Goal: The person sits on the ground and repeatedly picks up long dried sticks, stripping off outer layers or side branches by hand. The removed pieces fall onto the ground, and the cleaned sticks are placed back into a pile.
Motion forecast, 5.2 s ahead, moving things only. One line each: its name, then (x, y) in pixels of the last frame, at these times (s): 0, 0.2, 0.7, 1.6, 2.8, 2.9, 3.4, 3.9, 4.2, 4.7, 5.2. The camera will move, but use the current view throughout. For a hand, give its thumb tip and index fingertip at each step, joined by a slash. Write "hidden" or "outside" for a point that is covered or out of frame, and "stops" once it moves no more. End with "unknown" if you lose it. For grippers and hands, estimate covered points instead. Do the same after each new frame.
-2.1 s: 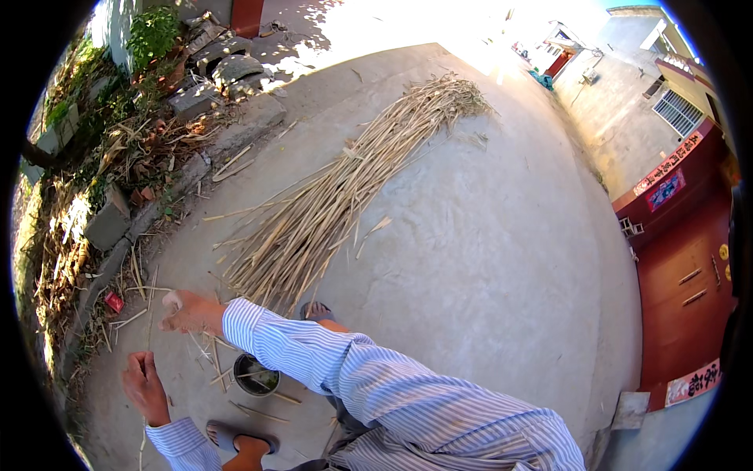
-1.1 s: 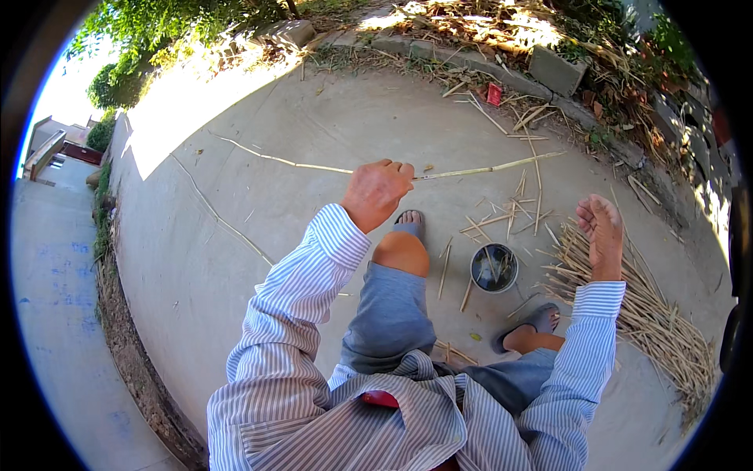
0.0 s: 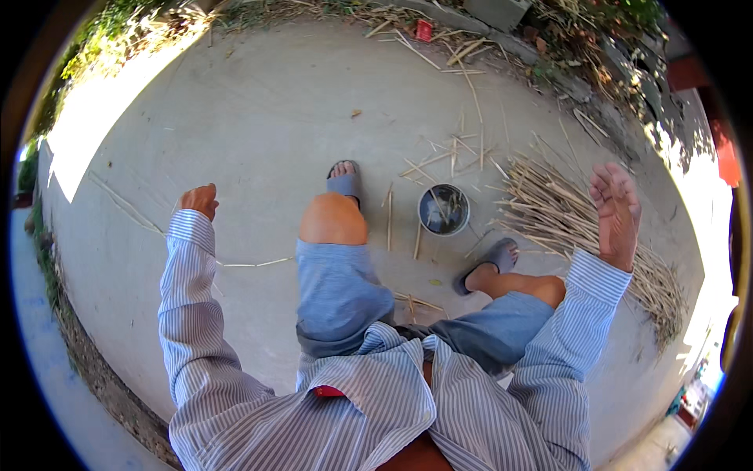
long dried reed with wispy tip: hidden hidden hidden hidden (625, 204) (608, 192) (566, 159) (555, 145) (543, 141) (540, 139) (554, 139)
left hand: (211, 204)/(208, 196) (320, 120)/(312, 110) (434, 221)/(446, 213) (441, 104)/(437, 98) (563, 165)/(574, 156) (535, 156)/(540, 153) (509, 133)/(512, 120) (522, 132)/(524, 118) (523, 93)/(511, 84) (516, 96)/(503, 81) (487, 109)/(483, 98)
right hand: (620, 178)/(610, 165) (621, 228)/(614, 221) (519, 280)/(515, 282) (566, 211)/(570, 222) (563, 149)/(550, 151) (553, 151)/(542, 155) (574, 157)/(565, 158) (573, 143)/(559, 151) (565, 137)/(549, 149) (559, 135)/(545, 146) (572, 142)/(560, 145)

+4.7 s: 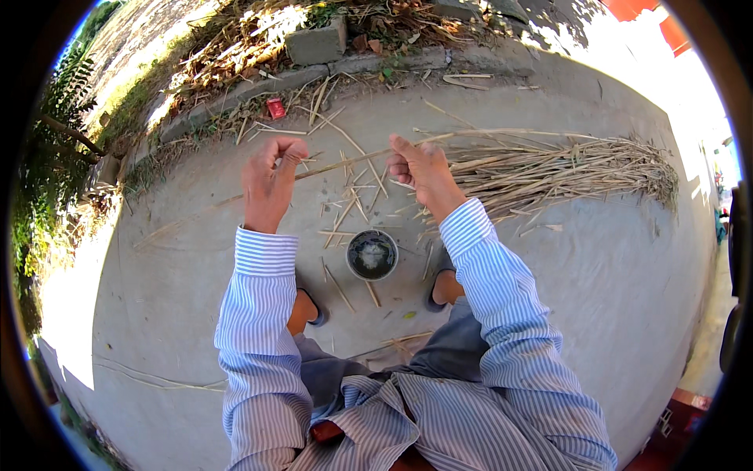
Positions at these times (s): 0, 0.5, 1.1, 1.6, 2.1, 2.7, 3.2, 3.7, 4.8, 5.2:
long dried reed with wispy tip: (382, 153) (390, 145) (391, 148) (397, 147) (394, 146) (398, 149) (393, 143) (407, 143) (444, 127) (434, 122)
left hand: (312, 152)/(300, 145) (314, 171)/(305, 165) (310, 172)/(302, 167) (283, 151)/(285, 156) (336, 176)/(333, 173) (267, 134)/(274, 137) (330, 177)/(322, 166) (266, 147)/(260, 147) (285, 181)/(280, 177) (329, 167)/(326, 169)
right hand: (393, 137)/(394, 153) (409, 133)/(406, 141) (431, 131)/(424, 139) (426, 131)/(418, 130) (421, 130)/(413, 129) (425, 129)/(418, 130) (434, 124)/(428, 122) (449, 124)/(441, 121) (441, 121)/(435, 127) (426, 123)/(419, 126)

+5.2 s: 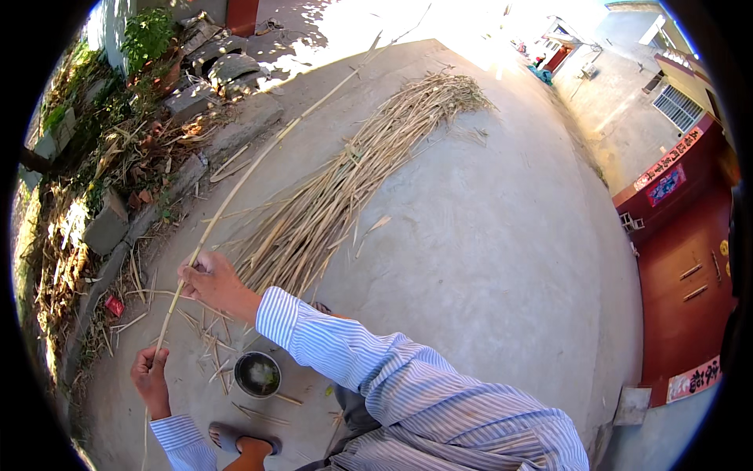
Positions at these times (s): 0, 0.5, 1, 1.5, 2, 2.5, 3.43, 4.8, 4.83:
long dried reed with wispy tip: (195, 254) (191, 283) (181, 298) (180, 297) (178, 304) (172, 316) (174, 329) (161, 329) (158, 331)
left hand: (161, 345)/(161, 347) (162, 336)/(151, 334) (173, 336)/(163, 331) (169, 335)/(163, 332) (168, 345)/(165, 342) (163, 337)/(156, 337) (179, 336)/(174, 335) (151, 364)/(146, 363) (149, 365)/(145, 363)
right hand: (182, 269)/(183, 271) (183, 278)/(188, 275) (172, 299)/(178, 297) (177, 275)/(187, 275) (188, 257)/(201, 261) (174, 298)/(177, 299) (177, 291)/(179, 291) (194, 250)/(201, 256) (195, 249)/(201, 254)

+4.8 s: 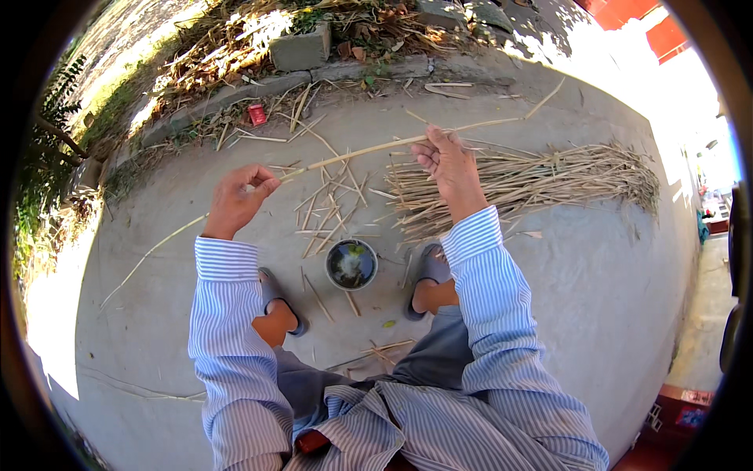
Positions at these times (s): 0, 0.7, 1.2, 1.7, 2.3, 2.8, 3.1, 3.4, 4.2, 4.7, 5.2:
long dried reed with wispy tip: (324, 164) (298, 169) (306, 167) (295, 182) (290, 181) (291, 198) (297, 192) (297, 195) (272, 190) (290, 185) (309, 220)
left hand: (283, 185)/(277, 180) (315, 167)/(309, 164) (332, 163)/(324, 163) (319, 176)/(313, 171) (299, 172)/(287, 166) (325, 192)/(319, 189) (326, 180)/(321, 175) (273, 154)/(270, 151) (309, 176)/(304, 171) (325, 177)/(315, 180) (336, 201)/(333, 209)
right hand: (426, 129)/(422, 137) (393, 146)/(389, 146) (358, 168)/(353, 174) (392, 135)/(387, 140) (391, 139)/(385, 140) (392, 135)/(385, 136) (395, 133)/(387, 134) (400, 135)/(391, 138) (388, 143)/(378, 145) (378, 148)/(371, 155) (377, 149)/(370, 157)

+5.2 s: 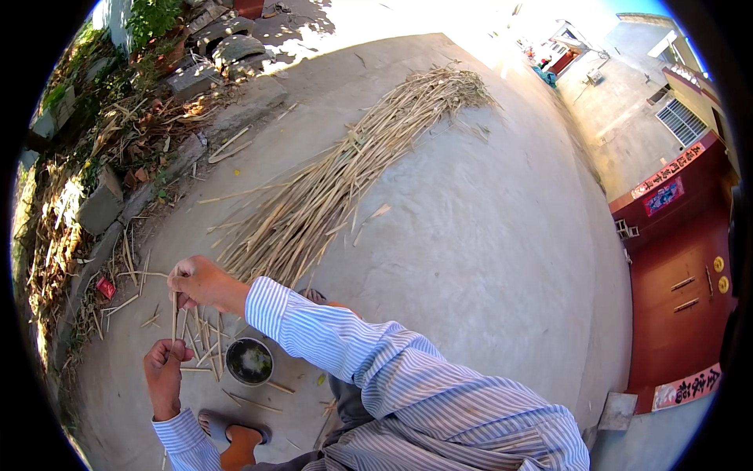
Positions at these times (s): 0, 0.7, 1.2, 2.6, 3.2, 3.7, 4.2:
long dried reed with wispy tip: (171, 371) (160, 384) (127, 427) outside outside hidden hidden
left hand: (176, 342)/(181, 347) (153, 343)/(156, 348) (121, 356)/(113, 356) outside outside (177, 413)/(162, 402) (257, 369)/(247, 358)
right hand: (170, 280)/(172, 288) (172, 283)/(174, 290) (176, 269)/(181, 276) (184, 254)/(193, 254) (164, 331)/(172, 320) (280, 266)/(285, 260) (310, 250)/(312, 249)

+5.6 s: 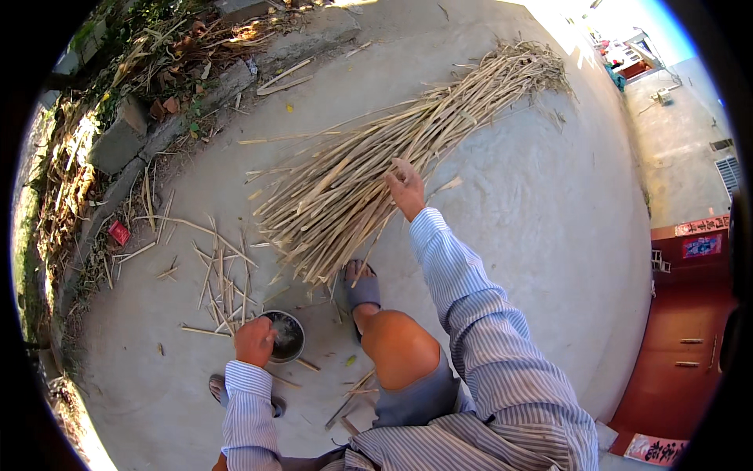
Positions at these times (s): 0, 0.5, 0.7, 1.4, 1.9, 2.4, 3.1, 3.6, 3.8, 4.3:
long dried reed with dark end: (397, 179) (365, 155) (309, 183) (201, 297) (177, 309) (164, 339) (141, 349) (164, 330) (156, 304) (163, 317)
left hand: (274, 332)/(267, 327) (174, 382)/(143, 359) (206, 420)/(154, 401) (159, 377)/(149, 379) (153, 378)/(139, 373) (144, 368)/(135, 366) (134, 373)/(126, 368) (146, 368)/(138, 370) (121, 397)/(115, 400) (143, 368)/(140, 367)
right hand: (387, 175)/(393, 162) (380, 138)/(368, 145) (268, 201)/(258, 214) (193, 279)/(192, 284) (204, 246)/(207, 249) (183, 289)/(193, 297) (182, 272)/(192, 279) (173, 289)/(180, 293) (206, 222)/(208, 226) (213, 217)/(215, 222)

